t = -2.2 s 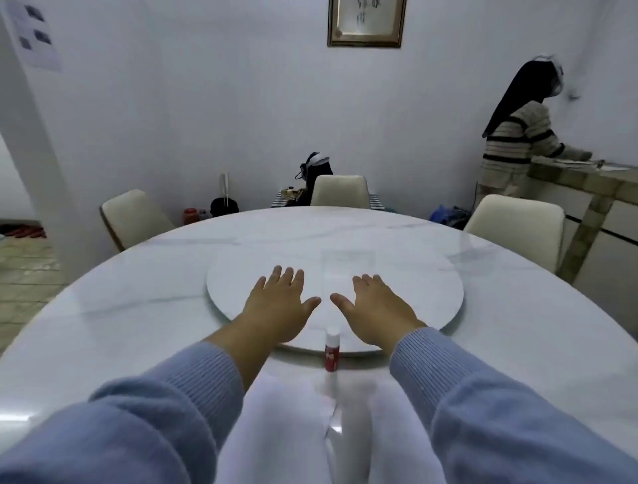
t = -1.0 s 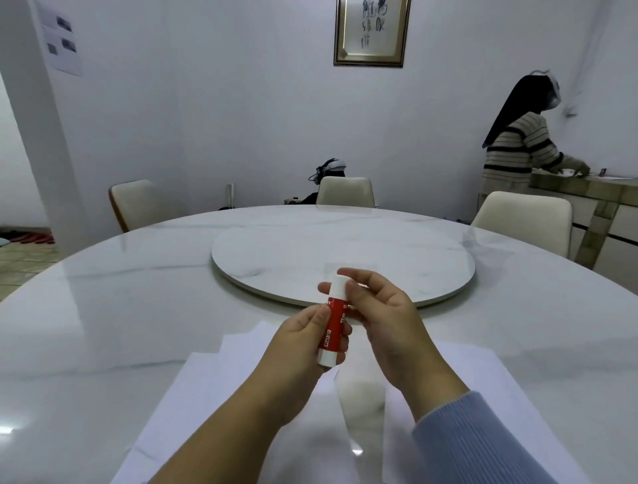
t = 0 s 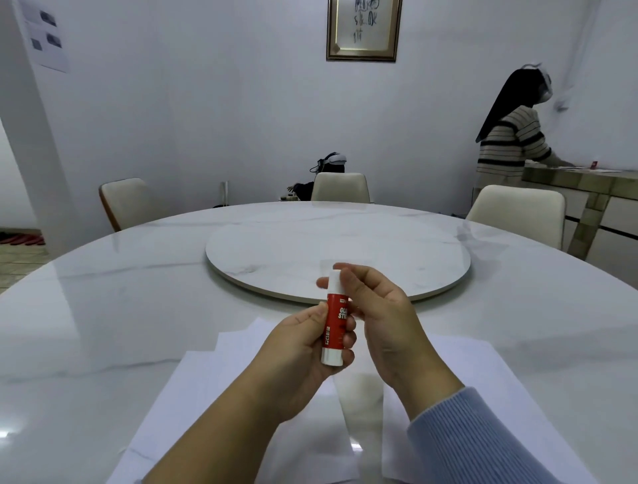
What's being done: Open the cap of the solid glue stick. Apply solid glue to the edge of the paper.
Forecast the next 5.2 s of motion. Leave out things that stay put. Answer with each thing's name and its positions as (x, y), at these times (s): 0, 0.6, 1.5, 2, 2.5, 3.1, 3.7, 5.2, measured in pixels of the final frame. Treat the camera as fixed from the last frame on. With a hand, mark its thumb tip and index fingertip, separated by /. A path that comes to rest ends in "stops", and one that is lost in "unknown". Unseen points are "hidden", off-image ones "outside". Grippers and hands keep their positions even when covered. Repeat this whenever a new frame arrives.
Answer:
red glue stick: (336, 324) (338, 326) (297, 303) (296, 289) (295, 286) (300, 295) (304, 295) (352, 270)
white glue stick cap: (338, 281) (342, 284) (360, 312) stops
left hand: (332, 301)/(360, 310) (334, 302)/(365, 311) (295, 280)/(316, 283) (288, 270)/(299, 274) (290, 273)/(302, 275) (301, 279)/(309, 283) (302, 280)/(312, 283) (305, 284)/(297, 272)
right hand: (341, 271)/(330, 267) (343, 276)/(337, 258) (357, 310)/(363, 303) (290, 325)/(307, 315) (307, 302)/(303, 326) (326, 297)/(300, 343) (329, 297)/(302, 347) (366, 281)/(348, 288)

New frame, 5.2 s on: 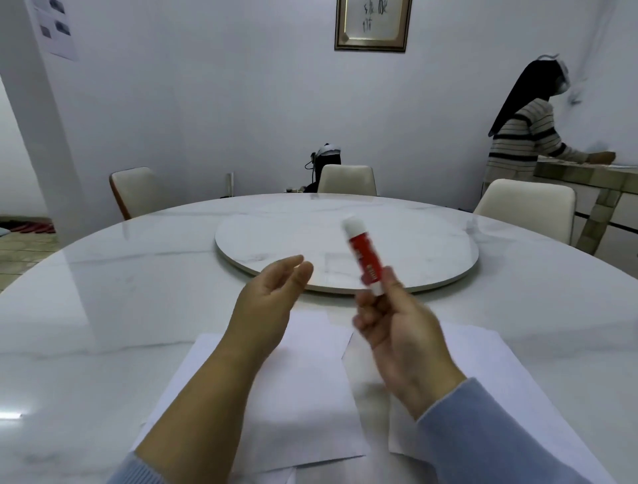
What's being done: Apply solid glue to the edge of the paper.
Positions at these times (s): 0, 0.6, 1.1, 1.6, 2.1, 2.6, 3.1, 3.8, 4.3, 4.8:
red glue stick: (365, 256) (379, 282) (351, 305) (361, 405) (404, 310) (356, 330) (409, 323) (343, 327) (365, 392) (404, 312)
small white paper sheet: (297, 399) (299, 396) (313, 399) (309, 406) (308, 393) (309, 394) (309, 410) (309, 441) (306, 444) (276, 430)
left hand: (319, 269)/(310, 259) (321, 345)/(303, 305) (313, 342)/(314, 313) (313, 343)/(314, 313) (338, 397)/(344, 347) (343, 386)/(339, 335) (326, 412)/(340, 350) (333, 382)/(325, 334) (325, 376)/(320, 334) (318, 375)/(331, 330)
right hand: (378, 268)/(360, 274) (401, 270)/(398, 276) (348, 298)/(347, 304) (345, 381)/(350, 389) (421, 288)/(408, 298) (356, 328)/(349, 326) (423, 300)/(410, 307) (344, 326)/(335, 318) (361, 371)/(355, 375) (411, 292)/(409, 299)

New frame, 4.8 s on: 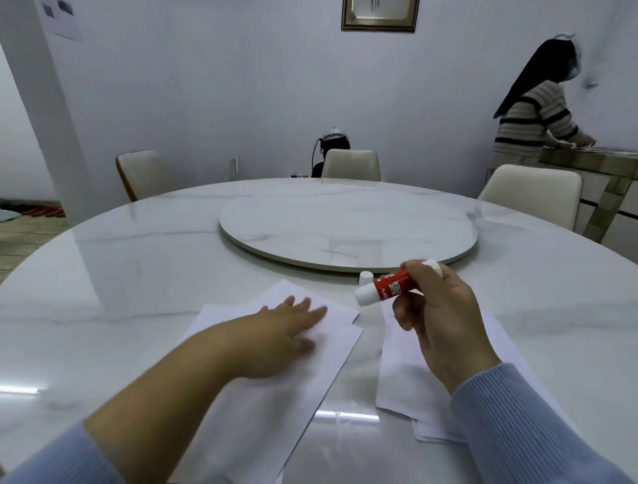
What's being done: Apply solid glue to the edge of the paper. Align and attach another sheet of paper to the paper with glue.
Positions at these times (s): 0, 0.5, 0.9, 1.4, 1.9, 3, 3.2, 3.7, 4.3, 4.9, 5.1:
red glue stick: (396, 284) (363, 294) (360, 327) (413, 252) (401, 249) (387, 265) stops
small white paper sheet: (274, 389) (294, 377) (294, 377) (295, 375) (297, 376) (290, 373) (292, 373) (286, 391) (286, 391) hidden hidden
small white paper sheet: (411, 364) (411, 364) (411, 364) (411, 364) (411, 364) (442, 362) (441, 352) (374, 268) (270, 359) (271, 371) (270, 372)
left hand: (314, 342)/(327, 302) (330, 368)/(331, 319) (330, 368)/(331, 319) (330, 368)/(332, 319) (329, 368)/(332, 318) (327, 367)/(332, 318) (327, 366)/(332, 316) (231, 254)/(272, 242) (212, 350)/(218, 339) (211, 376)/(208, 362) (211, 376)/(210, 361)
right hand: (403, 265)/(400, 272) (360, 291)/(356, 286) (354, 316)/(352, 319) (416, 250)/(432, 243) (393, 247)/(410, 234) (411, 433)/(402, 346) (429, 380)/(439, 381) (424, 212)/(400, 221) (318, 339)/(335, 296) (326, 344)/(324, 332) (329, 347)/(325, 338)

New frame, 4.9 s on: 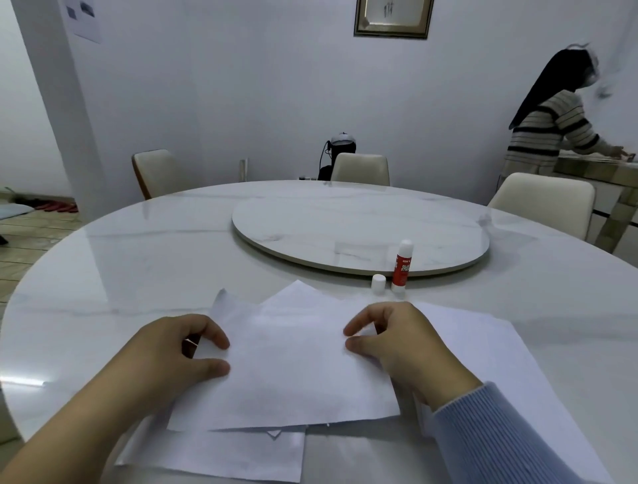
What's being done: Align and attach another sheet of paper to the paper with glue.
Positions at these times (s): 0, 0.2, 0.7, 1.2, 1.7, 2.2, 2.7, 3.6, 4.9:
small white paper sheet: (289, 366) (288, 367) (289, 367) (290, 366) (295, 367) (291, 368) (290, 368) (308, 364) (429, 255)
small white paper sheet: (297, 291) (297, 291) (297, 291) (297, 291) (297, 291) (297, 291) (297, 291) (297, 291) (305, 322)
left hand: (230, 369)/(228, 355) (230, 369)/(230, 355) (230, 372)/(229, 356) (232, 373)/(231, 357) (254, 348)/(264, 300) (265, 352)/(260, 306) (264, 354)/(250, 305) (254, 326)/(217, 286) (273, 335)/(256, 301)
right hand: (342, 342)/(340, 331) (344, 345)/(340, 337) (347, 342)/(341, 336) (349, 340)/(341, 335) (341, 334)/(332, 293) (320, 340)/(344, 302) (318, 337)/(338, 293) (350, 328)/(324, 282) (444, 275)/(448, 269)

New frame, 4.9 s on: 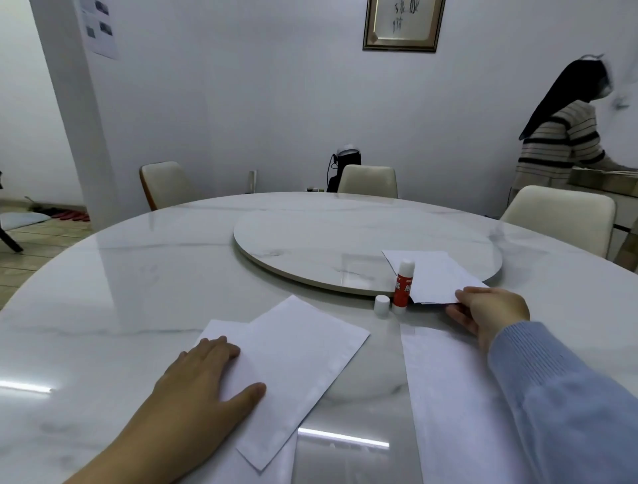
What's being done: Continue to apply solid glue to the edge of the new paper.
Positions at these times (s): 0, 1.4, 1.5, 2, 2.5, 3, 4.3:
red glue stick: (403, 287) (381, 289) (381, 298) (359, 313) (398, 323) (352, 302) (375, 287)
small white paper sheet: (437, 276) (445, 287) stops
small white paper sheet: (284, 369) (321, 392) (327, 389) (325, 391) (318, 394) (326, 421) (304, 424)
left hand: (262, 366)/(247, 326) (326, 336)/(326, 304) (333, 354)/(327, 317) (327, 358)/(327, 321) (333, 370)/(341, 330) (321, 355)/(315, 313) (327, 363)/(314, 338)
right hand: (453, 299)/(457, 291) (373, 286)/(378, 286) (371, 298)/(374, 300) (352, 310)/(362, 319) (387, 317)/(382, 322) (346, 306)/(341, 297) (369, 292)/(365, 277)

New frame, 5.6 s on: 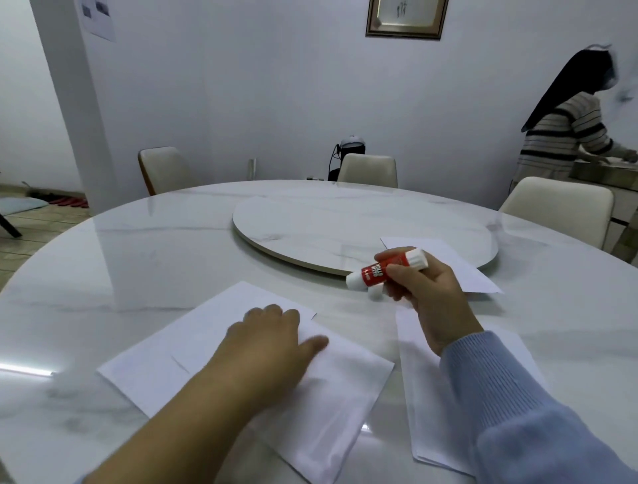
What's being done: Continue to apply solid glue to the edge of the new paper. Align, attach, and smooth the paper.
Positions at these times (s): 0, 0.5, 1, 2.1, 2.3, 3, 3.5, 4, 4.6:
red glue stick: (386, 270) (336, 295) (341, 313) (336, 306) (346, 318) (434, 201) (395, 273) (393, 277) (393, 277)
small white paper sheet: (309, 389) (311, 395) (309, 394) (297, 394) (298, 394) (302, 389) (308, 387) (304, 375) (313, 374)
small white paper sheet: (427, 384) (427, 384) (427, 384) (427, 384) (427, 384) (427, 384) (427, 384) (427, 384) (485, 389)
left hand: (323, 341)/(311, 319) (326, 407)/(313, 318) (327, 410)/(314, 320) (324, 395)/(324, 323) (324, 394)/(326, 319) (326, 392)/(325, 318) (329, 378)/(326, 318) (322, 357)/(330, 316) (331, 342)/(340, 308)
right hand: (383, 267)/(377, 264) (328, 298)/(326, 294) (334, 312)/(332, 314) (333, 312)/(323, 303) (340, 319)/(334, 319) (419, 213)/(422, 196) (383, 282)/(390, 275) (459, 359)/(448, 312) (477, 382)/(454, 330)

